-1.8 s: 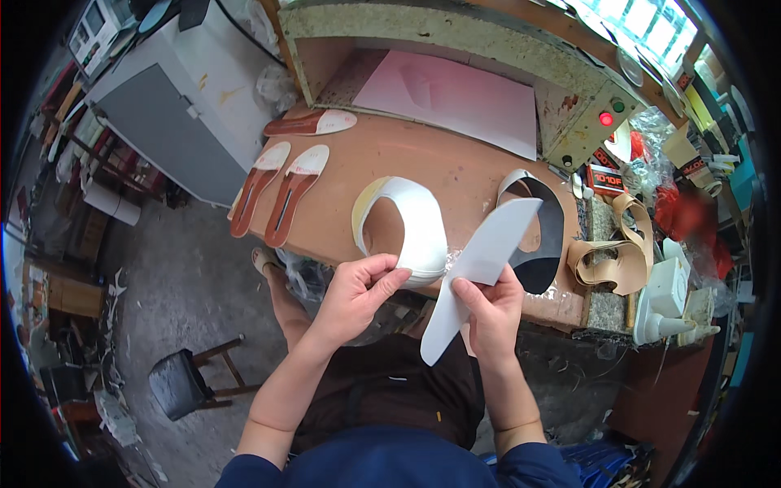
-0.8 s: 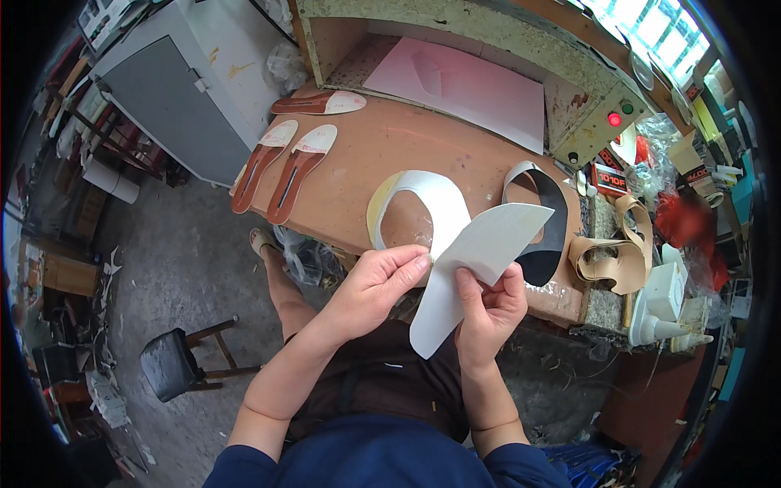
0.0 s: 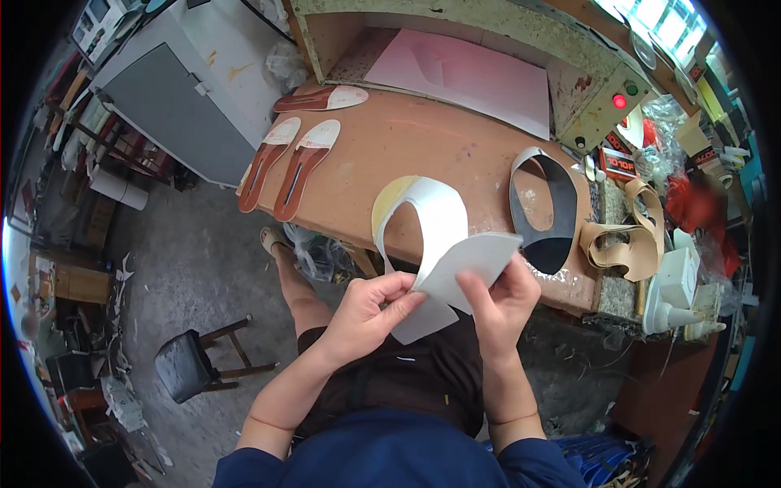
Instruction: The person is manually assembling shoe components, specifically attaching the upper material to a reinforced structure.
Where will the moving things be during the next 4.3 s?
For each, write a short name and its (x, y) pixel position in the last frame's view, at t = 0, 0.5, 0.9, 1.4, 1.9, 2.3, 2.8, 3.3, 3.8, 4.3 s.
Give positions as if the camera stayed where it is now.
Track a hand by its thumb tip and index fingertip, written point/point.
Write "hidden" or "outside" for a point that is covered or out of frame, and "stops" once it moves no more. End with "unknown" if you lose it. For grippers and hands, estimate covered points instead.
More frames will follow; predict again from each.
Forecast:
pink shoe upper with white inside and tan toe cap: (437, 220) (421, 213) (392, 199) (402, 224) (411, 242) (399, 243) (429, 261) (398, 240) (362, 233) (351, 238)
white heel stiffener strip: (451, 276) (425, 278) (383, 271) (398, 293) (394, 300) (378, 293) (407, 306) (391, 303) (386, 295) (375, 275)
left hand: (419, 294)/(427, 282) (400, 313)/(412, 295) (369, 294)/(376, 278) (380, 322)/(385, 308) (372, 306)/(377, 317) (358, 284)/(355, 314) (387, 306)/(374, 328) (329, 265)/(379, 262) (347, 245)/(379, 243) (318, 234)/(380, 225)
right hand: (457, 271)/(473, 257) (428, 258)/(446, 263) (406, 262)/(419, 255) (419, 292)/(427, 263) (401, 283)/(436, 254) (404, 285)/(441, 235) (407, 282)/(468, 214) (415, 282)/(449, 216) (393, 317)/(424, 297) (389, 305)/(403, 300)

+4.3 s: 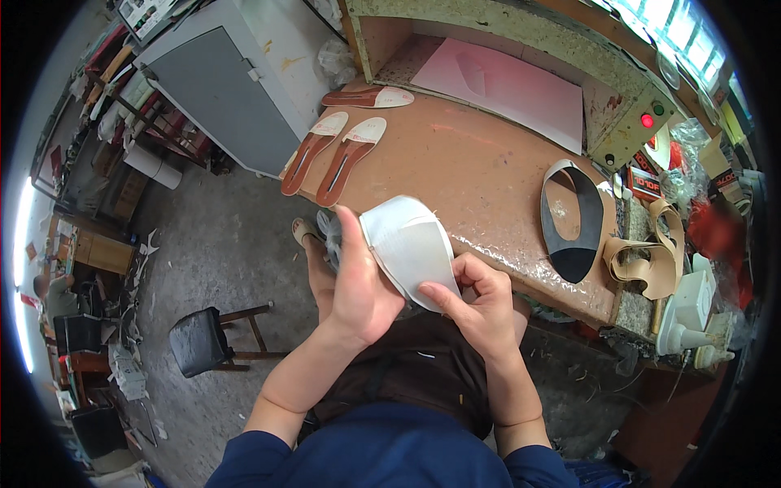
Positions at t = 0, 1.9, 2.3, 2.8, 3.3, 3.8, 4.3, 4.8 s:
pink shoe upper with white inside and tan toe cap: (397, 220) (417, 257) (427, 264) (432, 272) (426, 273) (434, 260) (432, 254) (455, 256)
white heel stiffener strip: (415, 256) (424, 303) (422, 313) (426, 323) (420, 321) (420, 318) (415, 313) hidden
left hand: (369, 210)/(424, 210) (400, 285)/(420, 280) (412, 282)/(392, 306) (404, 285)/(424, 286) (404, 290)/(405, 308) (415, 282)/(404, 282) (409, 271)/(398, 263) (406, 282)/(422, 279)
right hand: (424, 288)/(437, 285) (473, 277)/(444, 269) (441, 287)/(430, 278) (440, 294)/(431, 277) (433, 295)/(424, 280) (425, 283)/(424, 271) (424, 280)/(426, 263) (401, 318)/(409, 263)

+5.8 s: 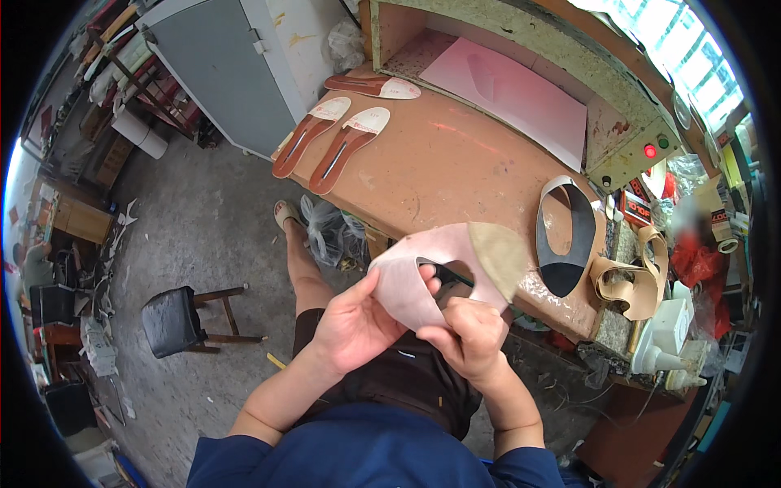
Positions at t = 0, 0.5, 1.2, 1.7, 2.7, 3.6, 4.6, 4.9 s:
pink shoe upper with white inside and tan toe cap: (445, 256) (421, 269) (427, 289) (439, 219) (443, 206) stops
tan shoe lining: (653, 249) (653, 249) (653, 249) (653, 249) (713, 257) (575, 159) (481, 322) (534, 331)
tan shoe lining: hidden hidden hidden hidden hidden (700, 252) (640, 270) (640, 270)
left hand: (376, 271)/(422, 269) (415, 325)/(424, 330) (394, 250)/(396, 276) (416, 211)/(423, 215) (479, 156)/(484, 152) (579, 94)/(586, 103) (481, 357)/(483, 346) (502, 362)/(504, 334)
right hand: (417, 331)/(446, 327) (443, 312)/(450, 331) (429, 346)/(450, 358) (435, 341)/(458, 334) (739, 265)/(737, 254) (731, 256)/(735, 250) (523, 350)/(514, 342) (571, 336)/(561, 324)

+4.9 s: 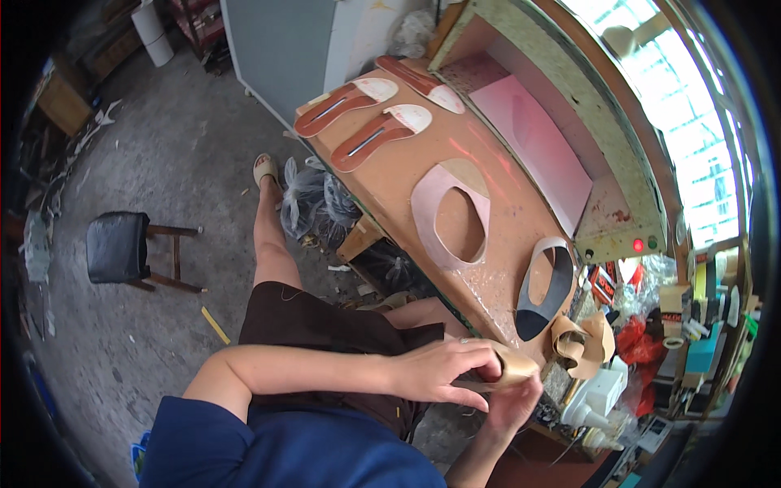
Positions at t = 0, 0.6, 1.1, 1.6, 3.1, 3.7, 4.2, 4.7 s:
pink shoe upper with white inside and tan toe cap: (449, 210) (469, 208) (503, 231) (504, 240) (502, 278) (506, 278) (505, 277) (509, 269)
tan shoe lining: (508, 366) (565, 311) (475, 221) (480, 246) (485, 265) (488, 264) (486, 263) (486, 251)
left hand: (488, 389)/(493, 364) (460, 240)/(453, 232) (471, 258)/(457, 237) (488, 235)/(477, 231) (467, 303)/(465, 312) (480, 303)/(470, 309) (481, 302)/(477, 308) (504, 307)/(489, 302)
right hand: (535, 378)/(527, 365) (587, 332)/(599, 313) (519, 261)/(507, 238) (527, 284)/(515, 261) (498, 319)/(518, 286) (504, 321)/(522, 282) (504, 319)/(523, 281) (511, 309)/(534, 273)

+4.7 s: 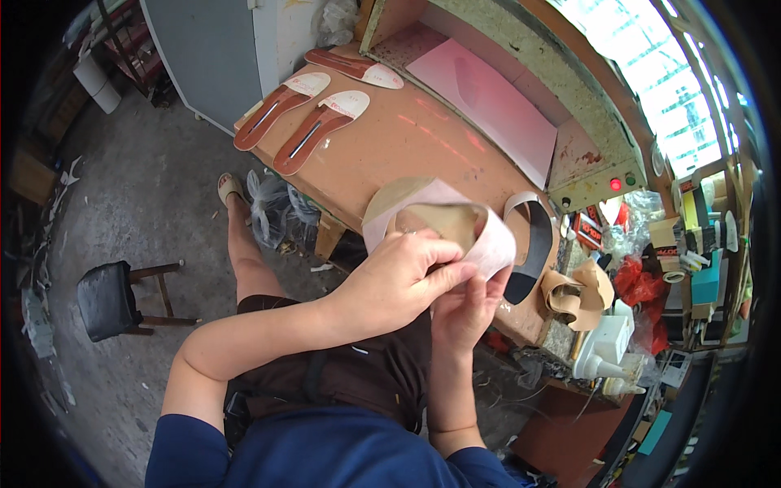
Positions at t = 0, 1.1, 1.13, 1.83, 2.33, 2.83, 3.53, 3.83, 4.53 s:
pink shoe upper with white inside and tan toe cap: (470, 238) (426, 244) (426, 244) (419, 249) (420, 253) (419, 255) (417, 261) (416, 263) (408, 265)
tan shoe lining: (439, 224) (412, 262) (412, 262) (403, 268) (400, 274) (400, 276) (395, 282) (395, 283) (388, 283)
left hand: (468, 281)/(453, 278) (386, 321)/(380, 314) (387, 323)/(380, 317) (380, 322)/(371, 317) (378, 324)/(367, 321) (377, 325)/(366, 323) (379, 320)/(370, 318) (379, 322)/(372, 317) (379, 320)/(364, 319)
right hand: (478, 280)/(500, 236) (401, 314)/(411, 278) (401, 314)/(411, 278) (394, 311)/(403, 283) (402, 311)/(410, 287) (397, 312)/(407, 290) (396, 310)/(401, 294) (394, 310)/(397, 297) (407, 309)/(407, 291)

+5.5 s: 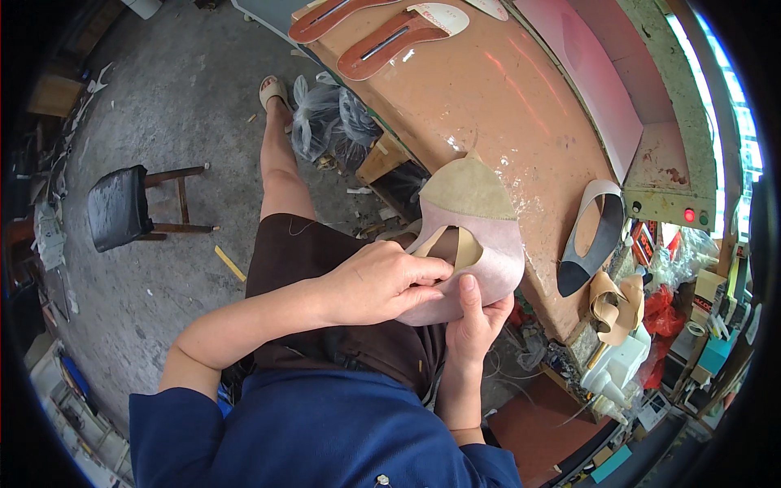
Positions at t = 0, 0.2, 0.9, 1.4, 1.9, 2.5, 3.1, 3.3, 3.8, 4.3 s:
pink shoe upper with white inside and tan toe cap: (488, 238) (492, 241) (541, 167) (542, 175) (541, 184) (553, 193) (559, 187) (569, 187) (575, 187) (575, 192)
tan shoe lining: (464, 249) (470, 251) (514, 182) (509, 186) (509, 199) (516, 203) (516, 195) (522, 186) (528, 204) (529, 218)
left hand: (438, 296)/(438, 287) (440, 299)/(449, 285) (487, 183)/(503, 160) (477, 211)/(502, 164) (467, 206)/(482, 194) (478, 201)/(488, 193) (477, 201)/(482, 194) (482, 197)/(490, 194) (483, 220)/(489, 211) (481, 220)/(485, 210)
right hand: (464, 281)/(481, 259) (469, 280)/(489, 259) (520, 223)/(554, 196) (530, 237)/(543, 214) (562, 240)/(576, 200) (571, 255)/(580, 222) (573, 246)/(579, 213) (585, 226)/(580, 197) (532, 165)/(534, 154) (528, 193)/(543, 166)

